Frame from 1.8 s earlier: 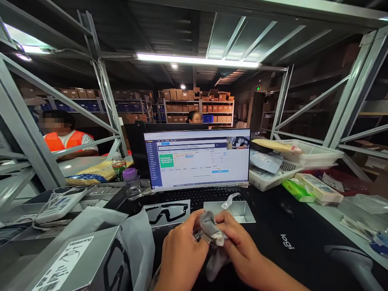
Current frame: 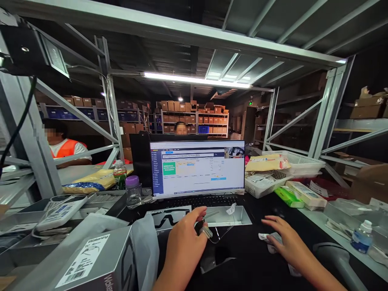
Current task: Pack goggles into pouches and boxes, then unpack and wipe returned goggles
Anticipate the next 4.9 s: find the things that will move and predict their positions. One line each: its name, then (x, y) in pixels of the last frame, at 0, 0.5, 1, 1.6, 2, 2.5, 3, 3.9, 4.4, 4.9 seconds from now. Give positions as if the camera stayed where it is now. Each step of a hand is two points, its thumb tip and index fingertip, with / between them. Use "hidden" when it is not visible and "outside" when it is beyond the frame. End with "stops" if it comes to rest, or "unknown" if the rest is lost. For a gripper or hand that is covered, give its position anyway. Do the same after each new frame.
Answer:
clear goggles: (215, 230) (216, 234) (217, 234) (241, 213) (237, 228) (242, 232) (244, 238) (243, 218) (246, 212) (255, 249)
grey cleaning cloth: (274, 241) (292, 247) stops
white translucent sleeve: (145, 247) (145, 247) (145, 247) (145, 247) (145, 247) (145, 247) (145, 247) (147, 249) (171, 246) (193, 243)
left hand: (201, 224)/(206, 209) (198, 232)/(206, 216) (199, 233)/(205, 216) (212, 228)/(204, 206) (215, 221)/(220, 225) (216, 226)/(221, 231) (231, 238)/(237, 248) (162, 206)/(159, 202) unknown
right hand: (268, 233)/(261, 222) (234, 221)/(225, 217) (236, 226)/(228, 223) (264, 213)/(258, 214) (261, 217)/(254, 214) (258, 218)/(252, 216) (248, 238)/(246, 240) (262, 217)/(259, 215) (267, 212)/(264, 212) (282, 250)/(276, 251)

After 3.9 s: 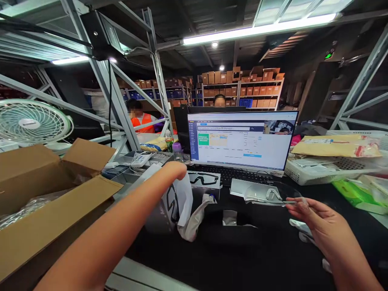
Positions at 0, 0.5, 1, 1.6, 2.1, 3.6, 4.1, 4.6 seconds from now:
clear goggles: (271, 196) (276, 192) (276, 227) (252, 234) (244, 248) (235, 249) (236, 230) (228, 237)
white translucent sleeve: (184, 194) (199, 197) (217, 201) (206, 220) (208, 234) (209, 212) (211, 212) (206, 212)
right hand: (296, 202)/(293, 200) (305, 200)/(300, 199) (313, 241)/(304, 239) (281, 248)/(274, 238) (268, 264)/(261, 255) (244, 276)/(237, 274) (253, 254)/(243, 245) (234, 263)/(230, 263)

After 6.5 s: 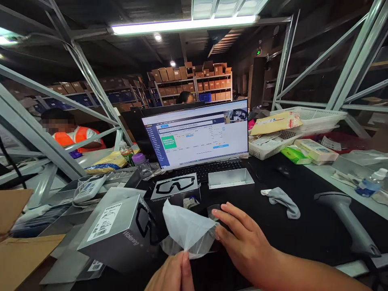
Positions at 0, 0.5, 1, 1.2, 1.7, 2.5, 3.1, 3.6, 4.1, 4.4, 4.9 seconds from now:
white translucent sleeve: (188, 229) (190, 225) (232, 198) (246, 190) (262, 183) (262, 233) (258, 242) (257, 232) (246, 232) (247, 251) (236, 231)
grey drawstring pouch: (189, 203) (189, 203) (182, 228) (181, 235) (217, 197) (217, 194) (218, 208) (221, 213) (213, 215) (214, 220) (215, 210)
right hand: (225, 234)/(216, 233) (230, 240)/(212, 231) unknown

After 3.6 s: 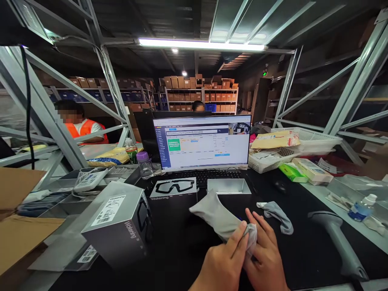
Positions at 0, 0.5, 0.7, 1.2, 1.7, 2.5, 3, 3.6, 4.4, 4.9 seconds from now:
white translucent sleeve: (250, 238) (240, 238) (240, 256) (231, 236) hidden hidden hidden hidden hidden hidden
grey drawstring pouch: (218, 215) (211, 216) (212, 222) (213, 212) (216, 216) (220, 222) (224, 217) (221, 213) (224, 198) (235, 188)
left hand: (237, 254)/(247, 232) (222, 258)/(241, 231) (223, 264)/(243, 238) (210, 243)/(218, 224) (218, 248)/(214, 240) unknown
right hand: (247, 241)/(242, 245) (232, 238)/(230, 251) (230, 249)/(232, 261) (231, 229)/(233, 241) (235, 225)/(235, 234) (261, 206)/(254, 208) (266, 197)/(259, 202) (222, 227)/(213, 192) (224, 211)/(222, 192) (242, 200)/(232, 184)

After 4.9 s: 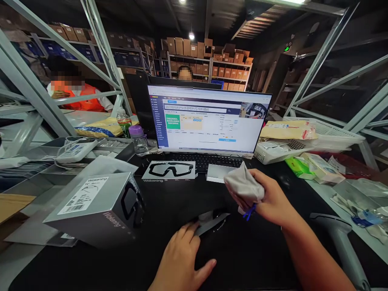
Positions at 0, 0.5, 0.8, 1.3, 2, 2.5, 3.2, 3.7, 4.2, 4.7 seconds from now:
grey drawstring pouch: (244, 186) (234, 219) (197, 222) (194, 225) (199, 225) (210, 221) hidden hidden hidden hidden
black goggles case: (209, 232) (201, 238) (204, 245) (203, 245) (206, 236) (205, 238) (216, 235) (197, 229) (204, 217) (213, 226)
left hand: (208, 258)/(201, 243) (199, 246)/(194, 241) (193, 248)/(191, 235) (182, 255)/(189, 243) (191, 245)/(189, 233) (191, 243)/(201, 203) (194, 243)/(203, 212) (185, 247)/(179, 204) unknown
right hand: (249, 200)/(239, 180) (220, 223)/(220, 202) (214, 222)/(198, 208) (208, 225)/(200, 221) (214, 226)/(209, 220) (204, 262)/(195, 238) (233, 272)/(218, 211) (222, 247)/(212, 204) (226, 245)/(212, 206) (217, 247)/(200, 211)

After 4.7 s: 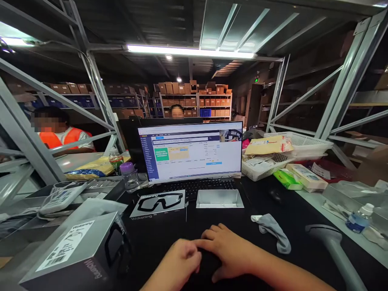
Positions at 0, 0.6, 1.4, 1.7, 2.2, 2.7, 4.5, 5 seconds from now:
black goggles case: (205, 263) outside (209, 265) (210, 276) (230, 269) (289, 216) (231, 226) (225, 243)
silver box tray: (219, 199) (219, 199) (219, 199) (219, 199) (219, 199) (219, 202) (177, 235) (177, 235)
left hand: (204, 258)/(195, 274) (184, 265)/(183, 280) outside/(195, 253) outside/(198, 251) outside/(225, 241) (206, 216)/(207, 219) unknown
right hand: (213, 290)/(191, 247) (183, 278)/(173, 264) unknown

